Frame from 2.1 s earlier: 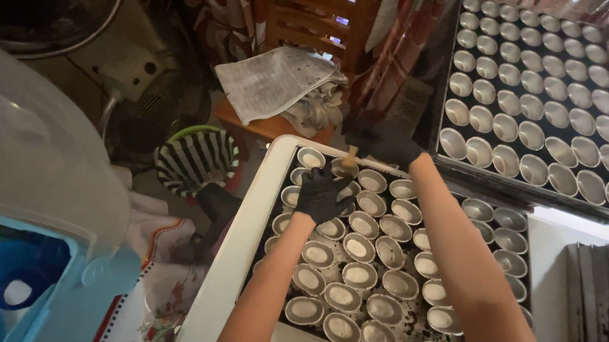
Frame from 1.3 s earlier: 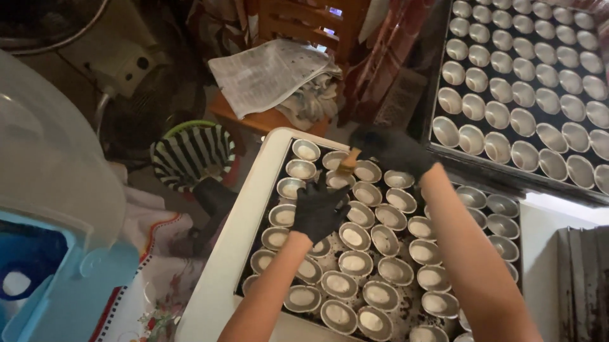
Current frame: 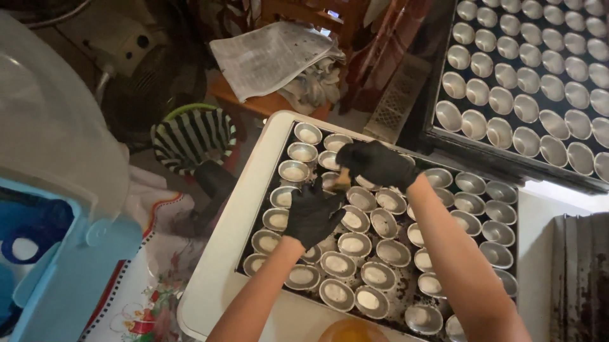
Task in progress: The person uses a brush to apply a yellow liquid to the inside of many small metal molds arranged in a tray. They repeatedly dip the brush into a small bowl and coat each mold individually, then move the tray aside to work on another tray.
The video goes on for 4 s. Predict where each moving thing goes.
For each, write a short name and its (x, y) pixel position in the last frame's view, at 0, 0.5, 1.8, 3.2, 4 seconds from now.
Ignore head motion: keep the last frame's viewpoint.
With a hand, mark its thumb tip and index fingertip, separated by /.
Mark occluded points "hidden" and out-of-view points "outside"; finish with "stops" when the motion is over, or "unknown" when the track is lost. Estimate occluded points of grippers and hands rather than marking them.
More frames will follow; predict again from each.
wooden pastry brush: (344, 175) (341, 163) (397, 238) outside (348, 224)
left hand: (341, 210)/(345, 195) (335, 214)/(337, 199) (318, 244)/(326, 216) (297, 310)/(300, 295) (324, 274)/(325, 252)
right hand: (339, 156)/(335, 150) (346, 158)/(338, 150) (429, 229)/(428, 218) outside (378, 208)/(377, 202)

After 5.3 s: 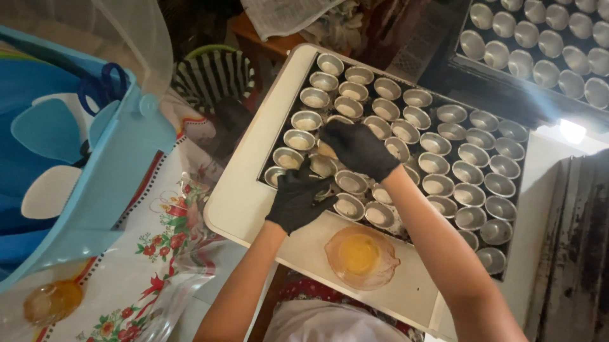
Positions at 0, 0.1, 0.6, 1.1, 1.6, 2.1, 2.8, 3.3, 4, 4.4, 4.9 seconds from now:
wooden pastry brush: (327, 151) (324, 165) (322, 165) (317, 188) (366, 176) (361, 203) (382, 169) (366, 183) (380, 158) (381, 160) (392, 145)
left hand: (335, 199)/(334, 178) (335, 200)/(334, 178) (323, 216)/(321, 200) (323, 216)/(318, 202) (352, 232)/(355, 214) (362, 242)/(366, 218) (365, 230)/(366, 196) (366, 223)/(365, 197) (378, 205)/(382, 176) (382, 204)/(377, 176) (375, 190)/(372, 177)
right hand: (321, 137)/(327, 138) (318, 139)/(321, 141) (321, 151)/(321, 146) (304, 173)/(301, 165) (384, 169)/(372, 155) (358, 197)/(357, 189) (388, 161)/(385, 152) (361, 168)/(360, 165) (385, 147)/(382, 140) (382, 150)/(379, 139) (401, 130)/(396, 122)

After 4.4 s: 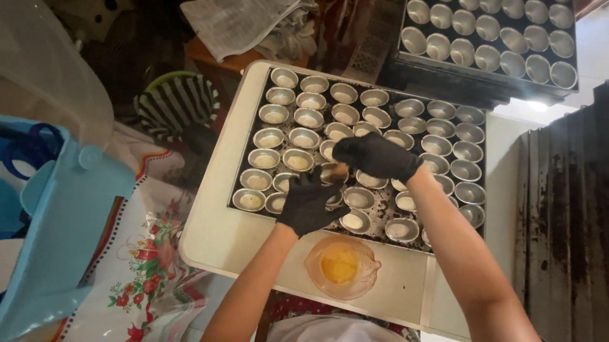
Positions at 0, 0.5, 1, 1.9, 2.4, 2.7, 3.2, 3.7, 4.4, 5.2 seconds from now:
wooden pastry brush: (340, 170) (348, 153) (344, 141) (344, 117) (343, 118) (357, 88) (356, 90) (357, 71) (360, 65) (382, 243)
left hand: (349, 212)/(341, 185) (341, 199)/(338, 185) (345, 188)/(342, 161) (352, 165)/(350, 141) (351, 155)/(348, 141) (354, 139)/(354, 121) (358, 138)/(356, 118) (359, 123)/(353, 97) (354, 123)/(356, 95) (312, 228)/(287, 195)
right hand: (339, 160)/(333, 150) (353, 138)/(348, 130) (342, 121)/(340, 113) (345, 102)/(344, 92) (343, 104)/(341, 93) (365, 67)/(366, 63) (354, 87)/(351, 76) (360, 68)/(360, 51) (369, 54)/(368, 51) (398, 234)/(397, 233)

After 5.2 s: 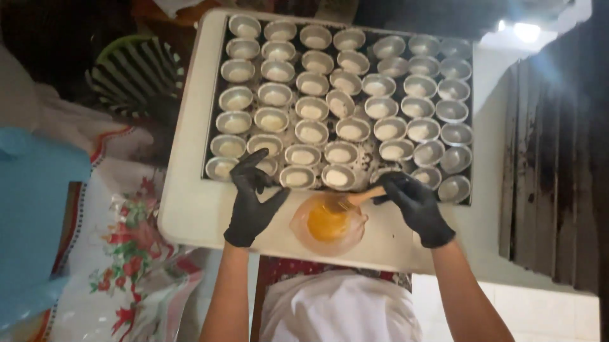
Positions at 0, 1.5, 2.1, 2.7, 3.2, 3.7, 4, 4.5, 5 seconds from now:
wooden pastry brush: (366, 196) (374, 164) (348, 171) (352, 143) (343, 152) (352, 121) (352, 124) (362, 79) (354, 89)
left hand: (290, 189)/(257, 156) (353, 216)/(350, 194) (358, 214)/(353, 191) (354, 191)/(348, 172) (357, 189)/(349, 174) (368, 166)/(365, 138) (364, 166)/(359, 141) (359, 141)/(359, 118) (359, 130)/(353, 115)
right hand: (382, 184)/(381, 184) (397, 139)/(396, 138) (352, 163)/(341, 159) (362, 134)/(353, 121) (350, 139)/(342, 133) (360, 110)/(353, 102) (360, 108)/(351, 104) (374, 61)/(373, 53) (348, 77)/(350, 65)

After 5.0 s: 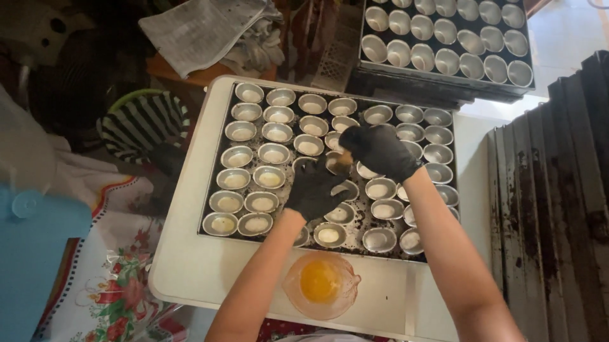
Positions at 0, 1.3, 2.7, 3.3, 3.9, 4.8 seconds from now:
wooden pastry brush: (345, 158) (347, 130) (352, 84) (353, 94) (392, 88) (390, 88)
left hand: (351, 194)/(345, 178) (350, 172)/(346, 149) (353, 129)/(352, 110) (358, 126)/(350, 111) (383, 126)/(376, 118) (394, 128)/(390, 115)
right hand: (340, 147)/(342, 137) (342, 121)/(341, 114) (357, 71)/(357, 65) (356, 80)/(350, 76) (401, 77)/(397, 71) (393, 80)/(388, 66)

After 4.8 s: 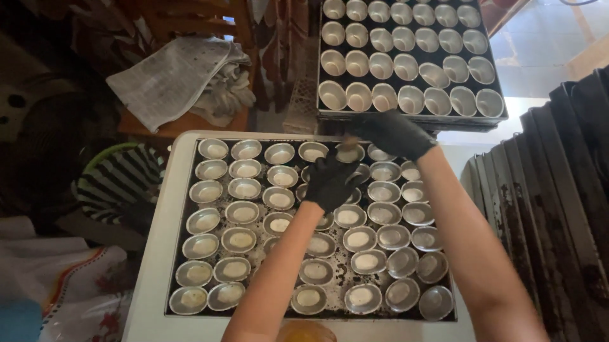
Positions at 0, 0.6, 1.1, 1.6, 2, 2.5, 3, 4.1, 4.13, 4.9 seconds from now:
wooden pastry brush: (350, 143) (369, 150) (356, 169) (361, 167) (355, 175) (361, 186) (343, 191) (355, 225) (351, 227) (353, 231)
left hand: (363, 178)/(358, 163) (344, 185)/(346, 173) (357, 202)/(360, 187) (364, 208)/(357, 202) (363, 207)/(357, 201) (352, 226)/(350, 212) (354, 228)/(350, 214) (364, 258)/(358, 240) stops
right hand: (352, 135)/(345, 121) (379, 138)/(374, 129) (360, 160)/(355, 154) (356, 161)/(355, 152) (351, 162)/(348, 158) (369, 175)/(362, 165) (350, 188)/(342, 177) (359, 218)/(353, 212) (358, 221)/(352, 216) (355, 222)/(349, 218)

